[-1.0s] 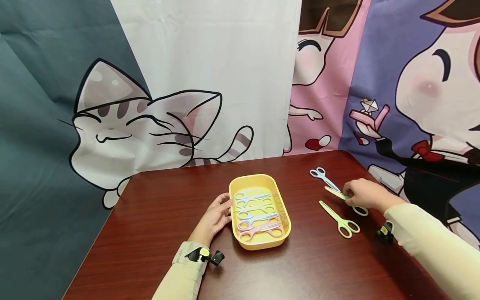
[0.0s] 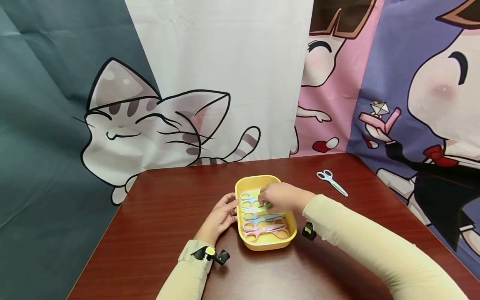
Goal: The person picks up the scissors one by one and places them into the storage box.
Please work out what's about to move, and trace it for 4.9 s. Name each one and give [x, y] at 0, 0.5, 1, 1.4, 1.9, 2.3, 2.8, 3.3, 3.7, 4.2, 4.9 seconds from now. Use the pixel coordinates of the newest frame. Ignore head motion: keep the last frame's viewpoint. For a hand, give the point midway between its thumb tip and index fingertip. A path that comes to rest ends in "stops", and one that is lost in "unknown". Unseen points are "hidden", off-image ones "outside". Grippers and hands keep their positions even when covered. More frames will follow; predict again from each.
light green scissors: [269, 209] [267, 218] stops
light blue scissors: [331, 181] [331, 181] [331, 181] [331, 181] [331, 181] [331, 181] [331, 180] [331, 180] [324, 175] [280, 172] [259, 200]
right hand: [265, 211] [265, 217] [267, 219] [266, 220] [284, 181] [318, 173] [338, 184] [338, 186] [327, 182] [285, 177] [262, 203]

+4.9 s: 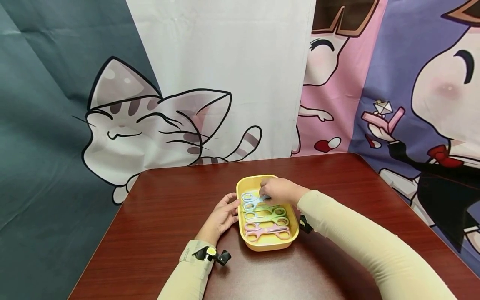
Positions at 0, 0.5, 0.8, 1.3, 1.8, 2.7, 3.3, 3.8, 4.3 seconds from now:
light green scissors: hidden hidden hidden hidden hidden [352, 228] [349, 225] [338, 212] [287, 187]
right hand: [264, 203] [262, 210] [264, 210] [263, 212] [275, 193] [338, 217] [340, 218] [324, 203] [275, 183]

